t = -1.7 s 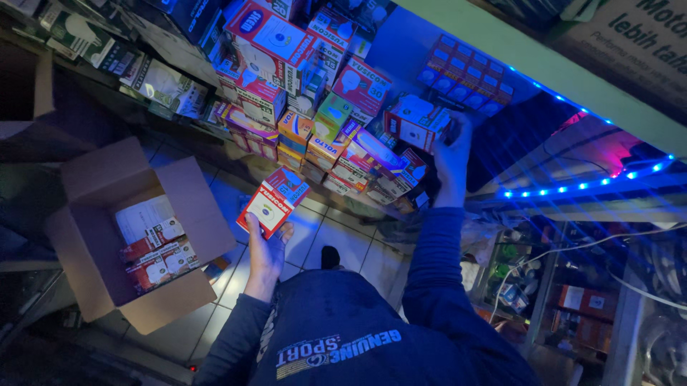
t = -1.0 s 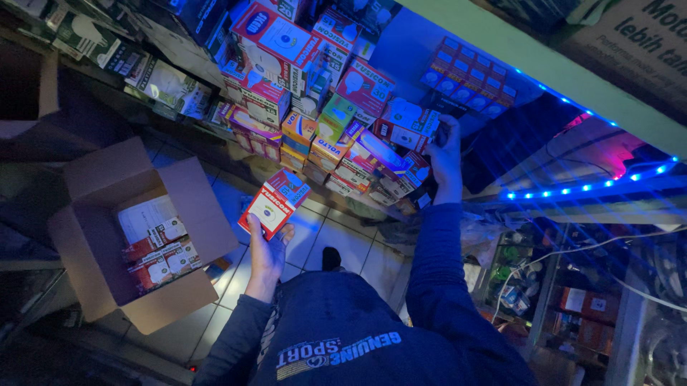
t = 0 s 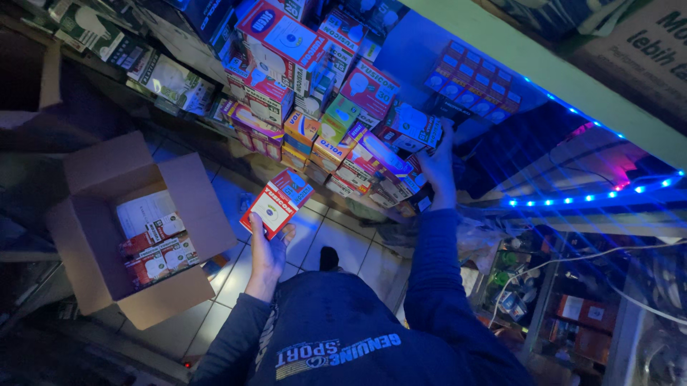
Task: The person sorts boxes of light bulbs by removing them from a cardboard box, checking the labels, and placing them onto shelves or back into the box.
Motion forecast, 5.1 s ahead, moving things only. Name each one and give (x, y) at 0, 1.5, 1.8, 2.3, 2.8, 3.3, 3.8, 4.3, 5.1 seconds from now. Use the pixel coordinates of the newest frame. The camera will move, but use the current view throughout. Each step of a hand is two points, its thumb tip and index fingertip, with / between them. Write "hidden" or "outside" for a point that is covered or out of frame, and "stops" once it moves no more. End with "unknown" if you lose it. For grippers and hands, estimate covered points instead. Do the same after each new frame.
red and white light bulb box: (413, 129) (399, 129) stops
red and white light bulb box: (276, 204) (304, 194) (321, 198) (430, 132) (440, 126) (432, 132) (425, 134) (405, 144) (430, 123)
left hand: (250, 217)/(275, 210) (279, 202)/(286, 191) (303, 215)/(294, 192) (298, 215)/(298, 197) (299, 214)/(300, 200) (297, 214)/(298, 200) stops
right hand: (417, 148)/(442, 118) (361, 199)/(376, 155) (352, 217)/(357, 169) (432, 164)/(472, 146) (457, 158)/(459, 148) (469, 155)/(443, 146) (463, 153)/(449, 147) (442, 155)/(444, 145) (425, 162)/(472, 134)

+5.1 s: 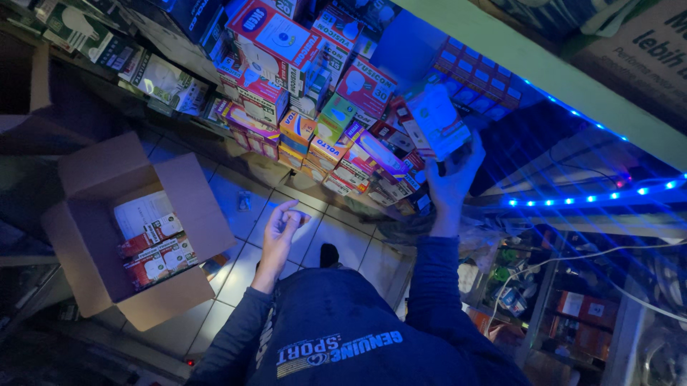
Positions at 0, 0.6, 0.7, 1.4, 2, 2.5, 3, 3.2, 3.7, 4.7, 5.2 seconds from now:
red and white light bulb box: (395, 131) (395, 131) (395, 131) (395, 131) (395, 131) (395, 131) (408, 132) (402, 128) (406, 123) (393, 79) (393, 79)
red and white light bulb box: (433, 122) (429, 116) (428, 118) (434, 135) (431, 139) (433, 151) (332, 196) (330, 189) (335, 175) (342, 166) (400, 116)
left hand: (297, 215)/(297, 203) (292, 216)/(293, 204) (291, 217)/(291, 204) (288, 234)/(287, 222) (305, 226)/(303, 214) (372, 208)/(361, 171) (336, 215)/(326, 184) (331, 207)/(320, 177) (338, 190)/(326, 161) (343, 179)/(335, 159) (374, 155)/(345, 106)
right hand: (427, 161)/(474, 133) (436, 148)/(470, 117) (433, 144)/(472, 116) (426, 147)/(461, 132) (424, 159)/(444, 117) (416, 171)/(444, 137) (418, 127)/(448, 96) (406, 142)/(437, 98) (397, 144)/(442, 98) (391, 166)/(398, 135) (403, 151)/(444, 109)

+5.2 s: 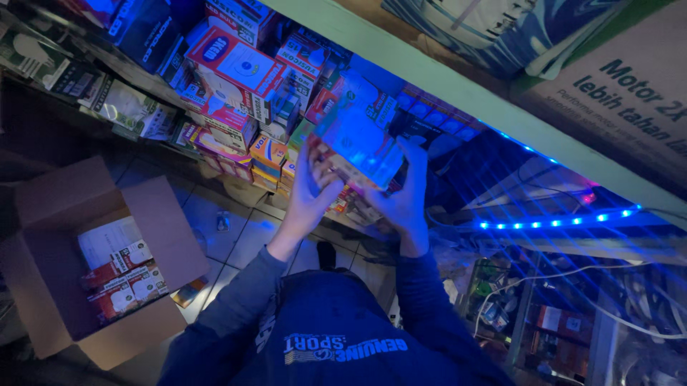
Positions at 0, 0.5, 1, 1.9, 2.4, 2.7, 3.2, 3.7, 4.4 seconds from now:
red and white light bulb box: (360, 148) (378, 91) (378, 88) (380, 87) (377, 84) (366, 90) (347, 111) stops
left hand: (338, 185)/(309, 139) (352, 139)/(314, 86) (359, 130)/(324, 74) (362, 132)/(329, 76) (357, 127)/(321, 72) (356, 133)/(319, 79) (332, 171)/(304, 126) (255, 263)/(240, 239) (158, 334)/(144, 319)
right hand: (365, 181)/(400, 141) (381, 136)/(423, 101) (390, 121)/(425, 85) (399, 105)/(429, 70) (383, 116)/(426, 69) (380, 121)/(413, 80) (369, 143)/(398, 114) (263, 256)/(254, 235) (159, 324)/(140, 306)

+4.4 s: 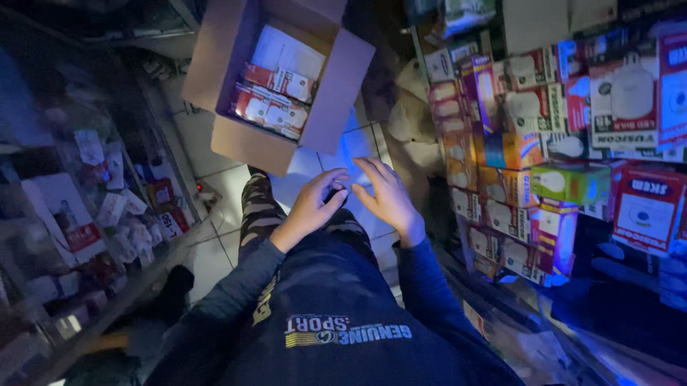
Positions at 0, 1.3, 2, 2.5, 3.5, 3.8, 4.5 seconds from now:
larger red and white light bulb box: (279, 81) (279, 81) (289, 76) (290, 64) (273, 68) (276, 85) (387, 174)
left hand: (344, 194)/(345, 170) (276, 71)/(272, 54) (280, 78)/(282, 65) (282, 66)/(284, 47) (270, 79)/(281, 71) (263, 85)/(276, 84) (361, 182)/(373, 161)
right hand: (354, 188)/(356, 160) (295, 76)/(305, 58) (283, 73)/(296, 64) (284, 68)/(292, 50) (282, 63)/(306, 54) (272, 93)/(302, 73) (392, 225)/(415, 187)

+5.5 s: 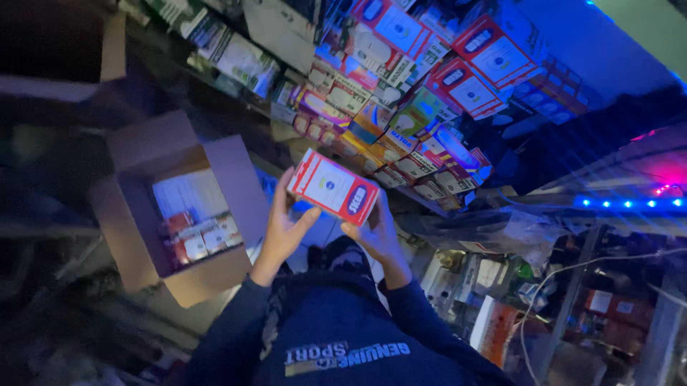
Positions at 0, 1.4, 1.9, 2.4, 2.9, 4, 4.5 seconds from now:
larger red and white light bulb box: (334, 188) (390, 124) (380, 123) (387, 108) (413, 20) outside outside
left hand: (319, 211)/(292, 169) (367, 138)/(344, 110) (349, 131)/(331, 100) (354, 123)/(336, 96) (403, 79)/(371, 10) (422, 15)/outside (419, 35)/outside
right hand: (343, 226)/(360, 185) (399, 164)/(427, 116) (384, 166)/(423, 121) (402, 155)/(445, 101) (426, 88)/(480, 36) (441, 48)/outside (437, 46)/outside

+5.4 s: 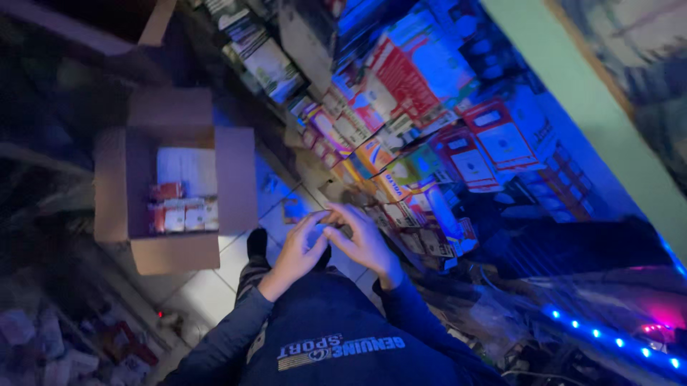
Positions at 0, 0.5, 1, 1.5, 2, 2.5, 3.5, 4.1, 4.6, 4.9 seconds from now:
left hand: (326, 236)/(325, 213) (278, 241)/(274, 220) (270, 258)/(270, 240) (241, 250)/(239, 232) (172, 239)/(173, 228) (169, 233)/(164, 221) (164, 207)/(163, 193) stops
right hand: (327, 232)/(327, 204) (279, 236)/(281, 211) (261, 267)/(269, 241) (235, 253)/(240, 225) (182, 233)/(189, 208) (176, 227)/(196, 211) (186, 230)/(192, 210) (197, 220)/(197, 207) (200, 223)/(201, 219) (190, 228)/(195, 205)

